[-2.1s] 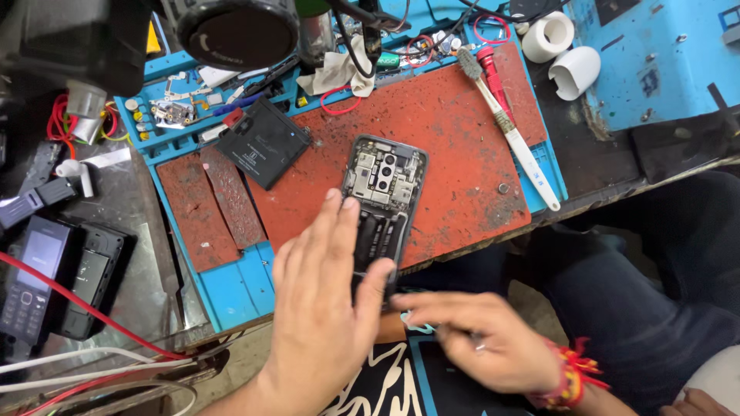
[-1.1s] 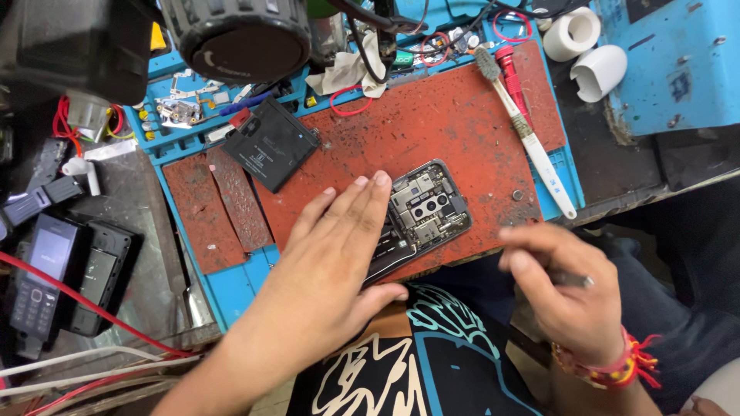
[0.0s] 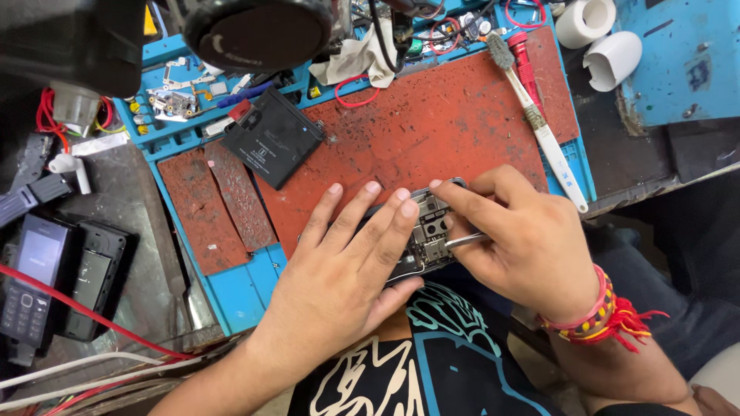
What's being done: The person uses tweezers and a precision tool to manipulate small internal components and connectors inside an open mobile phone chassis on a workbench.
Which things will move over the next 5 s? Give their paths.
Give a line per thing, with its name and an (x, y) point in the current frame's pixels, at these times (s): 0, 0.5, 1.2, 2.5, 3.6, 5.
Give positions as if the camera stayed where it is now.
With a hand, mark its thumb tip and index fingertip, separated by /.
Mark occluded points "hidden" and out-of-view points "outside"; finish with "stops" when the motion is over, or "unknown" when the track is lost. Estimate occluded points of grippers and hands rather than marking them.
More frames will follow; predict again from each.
metal tweezers: (476, 238) (599, 265) (487, 265) (485, 268) (505, 256) (505, 250)
right hand: (452, 220)/(439, 189) (724, 262)/(607, 237) (449, 243)/(467, 249) (441, 246)/(459, 248) (460, 230)/(489, 241) (460, 228)/(488, 233)

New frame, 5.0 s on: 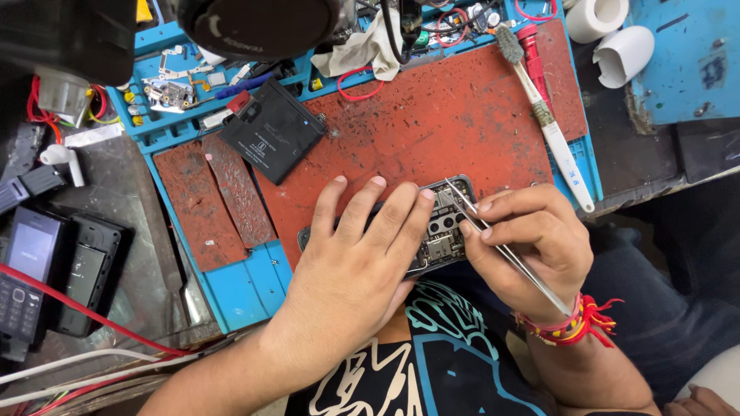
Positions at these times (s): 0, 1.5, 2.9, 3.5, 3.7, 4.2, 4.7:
metal tweezers: (509, 251) (498, 261) (550, 254) (551, 259) (523, 252) (518, 255) (493, 252)
left hand: (410, 285)/(426, 197) (402, 263)/(422, 198) (402, 261)/(425, 195) (418, 292)/(429, 199) (417, 287)/(428, 200) stops
right hand: (463, 227)/(492, 234) (456, 230)/(484, 244) (516, 221)/(521, 224) (513, 231)/(525, 227) (473, 232)/(502, 235) (479, 219)/(492, 224) (472, 221)/(450, 195)

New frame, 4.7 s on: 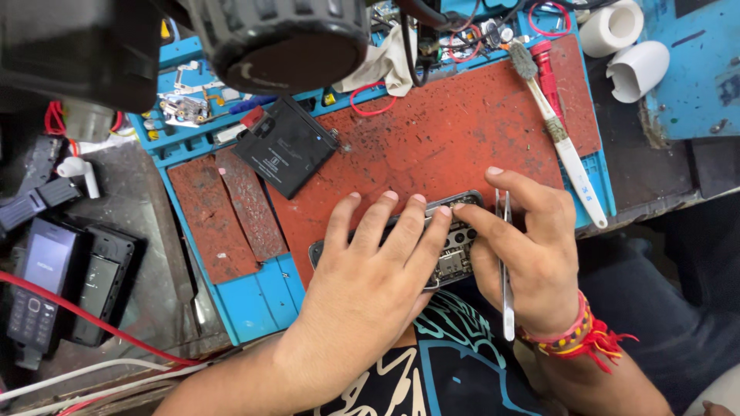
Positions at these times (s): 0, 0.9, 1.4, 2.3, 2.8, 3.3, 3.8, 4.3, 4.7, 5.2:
metal tweezers: (505, 266) (526, 273) (519, 269) (515, 270) (517, 269) (518, 270) (515, 272) (524, 266) stops
left hand: (428, 294)/(442, 208) (421, 269)/(440, 203) (424, 264)/(440, 202) (427, 287)/(443, 205) (427, 285)/(443, 206) (425, 277)/(444, 203) (428, 288)/(445, 207) (429, 292)/(443, 207) (428, 286)/(441, 209) (427, 281)/(441, 208)
right hand: (484, 233)/(463, 208) (477, 241)/(501, 244) (466, 243)/(486, 238) (464, 242)/(485, 241) (466, 242)/(485, 242) (467, 241)/(487, 240) (462, 248)/(482, 246) (469, 240)/(485, 237) stops

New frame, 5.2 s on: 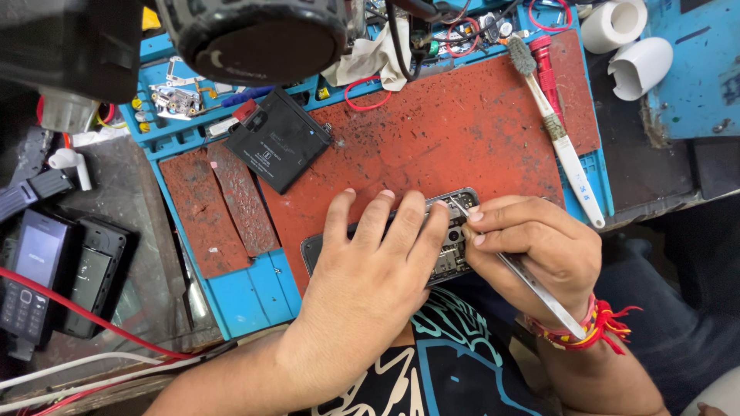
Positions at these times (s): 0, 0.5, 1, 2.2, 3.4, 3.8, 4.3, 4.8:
open smartphone chassis: (393, 245) (394, 243) (393, 245) (396, 246) (451, 298) (448, 291) stops
metal tweezers: (517, 267) (519, 264) (519, 266) (526, 270) (605, 320) (591, 314) (587, 314) (585, 312)
left hand: (422, 279)/(437, 205) (424, 290)/(439, 205) (425, 290)/(440, 202) (428, 293)/(443, 207) (480, 312)/(455, 298) (479, 309)/(450, 295) (479, 310)/(453, 289) (493, 302)/(445, 313)
right hand: (464, 239)/(483, 236) (464, 238)/(482, 234) (464, 238)/(483, 236) (475, 234)/(496, 236) (523, 283)/(536, 261) (511, 280)/(529, 262) (508, 277)/(527, 259) (505, 277)/(523, 262)

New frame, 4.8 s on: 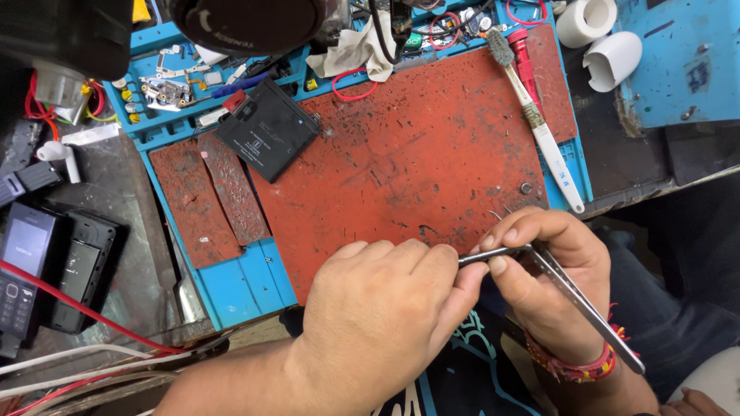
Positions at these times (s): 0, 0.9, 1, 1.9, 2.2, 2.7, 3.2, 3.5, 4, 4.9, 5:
open smartphone chassis: (435, 269) (429, 271) (429, 271) (431, 271) (431, 274) (430, 279) (427, 284) (428, 285) (420, 276) (410, 248) (412, 249)
metal tweezers: (569, 289) (562, 291) (563, 291) (566, 291) (569, 294) (567, 298) (573, 300) (571, 299) (572, 295) (519, 266) (521, 267)
left hand: (480, 278)/(435, 291) (474, 277)/(434, 289) (474, 277)/(434, 289) (476, 281)/(437, 291) (477, 282)/(436, 290) (475, 287)/(439, 292) (475, 294)/(438, 295) (474, 293)/(439, 297) (473, 282)/(433, 286) (456, 240)/(427, 246) (460, 245)/(431, 252)
right hand: (493, 259)/(510, 244) (489, 262)/(501, 244) (488, 262)/(500, 244) (489, 262)/(502, 246) (491, 266)/(502, 248) (490, 272)/(499, 257) (491, 281)/(497, 264) (493, 286)/(498, 267) (490, 275)/(494, 247) (475, 241)/(475, 223) (473, 242)/(477, 226)

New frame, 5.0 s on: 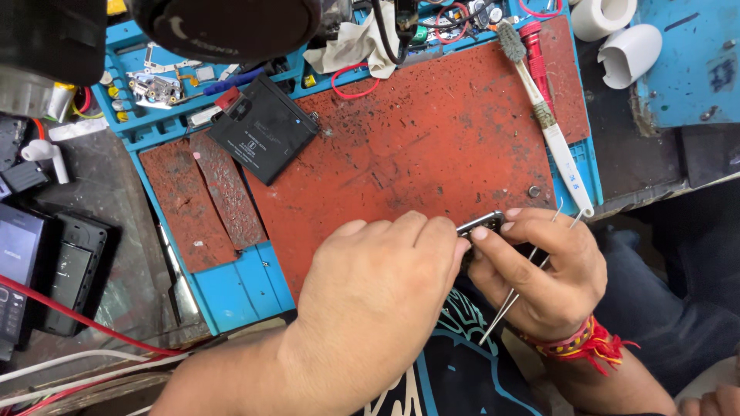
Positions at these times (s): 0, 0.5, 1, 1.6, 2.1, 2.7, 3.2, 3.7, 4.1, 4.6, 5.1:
open smartphone chassis: (413, 257) (416, 265) (418, 266) (412, 262) (416, 252) (392, 249) stops
metal tweezers: (525, 275) (527, 281) (525, 280) (519, 281) (552, 260) (514, 254) (512, 270) (499, 260) stops
left hand: (464, 255)/(433, 262) (460, 267)/(436, 274) (458, 269)/(438, 272) (461, 266)/(440, 267) (455, 252)/(435, 225) (416, 272)/(401, 204) (424, 307)/(403, 219) unknown
right hand: (475, 247)/(480, 232) (468, 254)/(480, 243) (467, 254)/(479, 240) (470, 250)/(477, 240) (484, 221)/(512, 198) (470, 208)/(483, 196) (471, 237)/(496, 231) (450, 242)/(471, 231) stops

